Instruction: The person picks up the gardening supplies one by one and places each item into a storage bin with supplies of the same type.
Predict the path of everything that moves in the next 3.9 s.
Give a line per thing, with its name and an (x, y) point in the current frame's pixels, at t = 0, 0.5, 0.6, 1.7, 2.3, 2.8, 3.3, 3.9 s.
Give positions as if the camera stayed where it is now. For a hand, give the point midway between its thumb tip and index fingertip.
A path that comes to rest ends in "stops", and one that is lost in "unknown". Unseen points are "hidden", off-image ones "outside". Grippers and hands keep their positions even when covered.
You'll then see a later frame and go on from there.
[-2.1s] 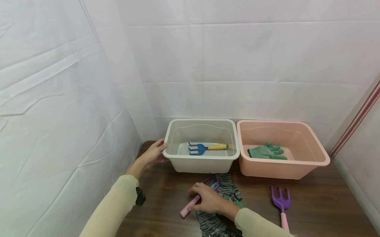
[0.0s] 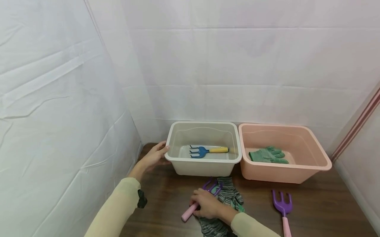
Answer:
purple hand rake with pink handle: (201, 199) (201, 200) (201, 200) (201, 199) (202, 193) (205, 187) (211, 177) (215, 165)
right hand: (188, 206) (189, 205) (189, 205) (188, 202) (188, 194) (191, 188) (195, 177) (199, 165)

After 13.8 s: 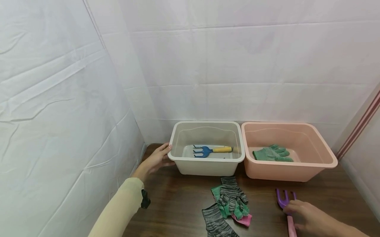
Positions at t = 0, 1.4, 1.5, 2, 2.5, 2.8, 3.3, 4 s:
purple hand fork with pink handle: (290, 215) (286, 214) (285, 214) (279, 211) (275, 205) (273, 206) (274, 205) (264, 192)
right hand: (279, 215) (275, 218) (274, 218) (265, 214) (258, 205) (256, 202) (258, 202) (248, 188)

